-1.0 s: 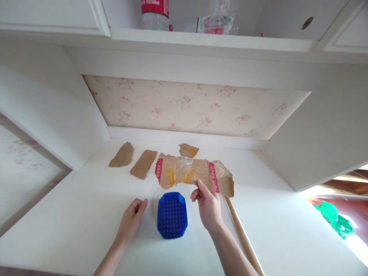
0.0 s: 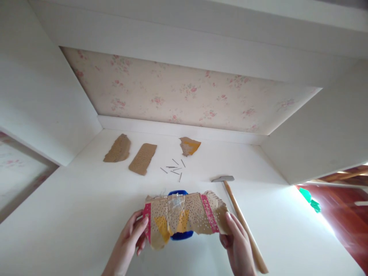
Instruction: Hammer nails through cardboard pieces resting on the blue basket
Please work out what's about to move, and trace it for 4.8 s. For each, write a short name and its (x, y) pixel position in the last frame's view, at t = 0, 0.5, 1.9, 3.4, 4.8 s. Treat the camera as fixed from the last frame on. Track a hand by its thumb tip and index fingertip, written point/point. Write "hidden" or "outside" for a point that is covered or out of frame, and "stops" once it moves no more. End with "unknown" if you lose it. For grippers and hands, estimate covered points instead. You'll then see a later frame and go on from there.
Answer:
cardboard piece with red and yellow tape: (185, 215) (186, 213) (194, 151) stops
rectangular perforated brown cardboard: (143, 159) (143, 159) (139, 172) (174, 217) (164, 221)
thin steel nail: (183, 163) (183, 163) (183, 165) (218, 214) (200, 210)
left hand: (148, 218)/(148, 215) (150, 224)/(148, 240) (128, 188)/(136, 176) (149, 232)/(166, 226) (193, 220)/(199, 203)
right hand: (226, 214)/(223, 221) (226, 224)/(226, 228) (185, 170)/(186, 167) (221, 221)/(218, 210) (202, 215)/(196, 213)

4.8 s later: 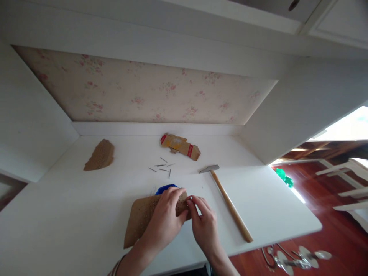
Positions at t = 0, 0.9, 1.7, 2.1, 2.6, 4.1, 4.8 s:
rectangular perforated brown cardboard: (155, 215) (159, 215) (162, 213) (166, 208) (164, 205) (161, 210) (162, 209)
left hand: (183, 209)/(187, 192) (174, 190)/(178, 193) (176, 191)/(180, 192) (174, 193)/(178, 192) (180, 196)/(184, 193) (184, 192)/(183, 182) (192, 193)/(196, 193)
right hand: (191, 202)/(185, 202) (191, 201)/(186, 203) (194, 197)/(189, 199) (196, 195)/(192, 198) (194, 194)/(190, 199) (192, 196)/(187, 200) (193, 197)/(184, 194)

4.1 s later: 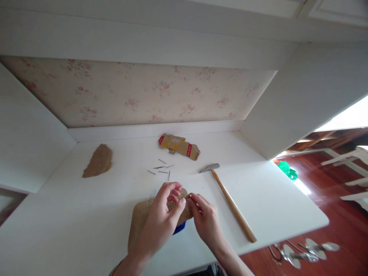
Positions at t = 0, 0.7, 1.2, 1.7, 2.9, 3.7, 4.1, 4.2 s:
wooden-handled hammer: (231, 202) (231, 202) (229, 199) hidden (212, 222) (212, 221) (210, 223) (213, 222)
left hand: (181, 197)/(180, 187) (191, 197)/(195, 196) (192, 200)/(196, 201) (192, 200)/(195, 201) (191, 200)/(192, 206) stops
right hand: (191, 200)/(186, 204) (192, 201)/(182, 198) (219, 190)/(221, 183) unknown

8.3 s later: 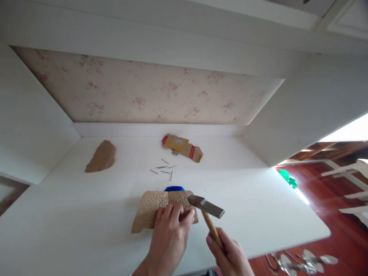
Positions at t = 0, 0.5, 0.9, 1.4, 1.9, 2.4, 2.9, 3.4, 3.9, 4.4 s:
wooden-handled hammer: (212, 229) (217, 230) (213, 232) (219, 230) (221, 229) (221, 229) (222, 226) (226, 228) (224, 228) (221, 223)
thin steel nail: (154, 172) (154, 172) (154, 172) (154, 172) (154, 172) (152, 175) (185, 191) (191, 194) stops
left hand: (188, 219)/(195, 210) (187, 219)/(193, 210) (188, 219)/(193, 211) (187, 220)/(194, 212) (150, 176)/(155, 175) (152, 175)/(153, 178) (183, 193)/(185, 194) (191, 195)/(192, 196) stops
right hand: (207, 236)/(212, 249) (211, 238)/(217, 254) (208, 240)/(214, 255) (212, 235)/(216, 250) (214, 236)/(214, 245) (216, 233)/(215, 242) (216, 223)/(217, 236) (220, 228)/(219, 239) (219, 229)/(215, 237) (216, 224)/(211, 229)

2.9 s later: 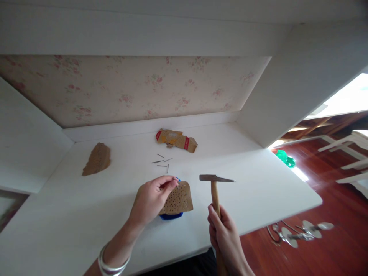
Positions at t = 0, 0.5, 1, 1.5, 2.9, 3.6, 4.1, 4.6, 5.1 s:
wooden-handled hammer: (216, 207) (220, 209) (218, 209) (214, 204) (204, 207) stops
thin steel nail: (177, 179) (184, 182) (185, 182) (185, 183) hidden hidden hidden hidden hidden
left hand: (175, 182)/(177, 182) (184, 183)/(186, 184) (184, 183)/(186, 184) (184, 183)/(186, 183) (184, 185)/(188, 188) (183, 186)/(187, 189) (183, 186)/(187, 191) (184, 188)/(188, 191) (186, 188)/(186, 188)
right hand: (209, 205)/(213, 217) (213, 209)/(214, 219) (212, 210)/(211, 218) (208, 206)/(207, 212) (198, 213)/(199, 222) (197, 214)/(199, 223) (198, 214)/(196, 221) (197, 215)/(199, 226) (199, 214)/(201, 224)

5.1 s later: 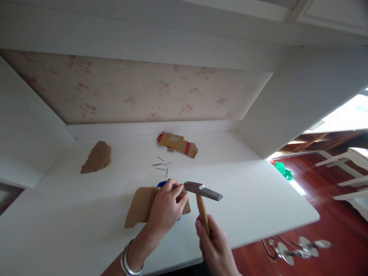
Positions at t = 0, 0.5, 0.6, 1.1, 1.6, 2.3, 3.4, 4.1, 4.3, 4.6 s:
wooden-handled hammer: (204, 216) (198, 216) (200, 215) (200, 215) (206, 214) (214, 223) (204, 212) (203, 210) stops
dark steel nail: (157, 164) (157, 164) (157, 164) (157, 164) (157, 164) (158, 164) (174, 175) (182, 183) stops
left hand: (186, 194)/(185, 194) (185, 195)/(182, 181) (185, 195)/(180, 178) (185, 195)/(180, 176) (183, 193)/(181, 187) (154, 164)/(156, 166) (176, 176)/(177, 178) (182, 181)/(184, 185) stops
right hand: (198, 221)/(199, 232) (194, 224)/(197, 235) (195, 223)/(197, 234) (195, 222)/(199, 234) (200, 221)/(199, 230) (207, 230)/(206, 235) (198, 215)/(197, 223) (197, 215)/(195, 223) (196, 215)/(194, 223) (195, 213)/(193, 220)

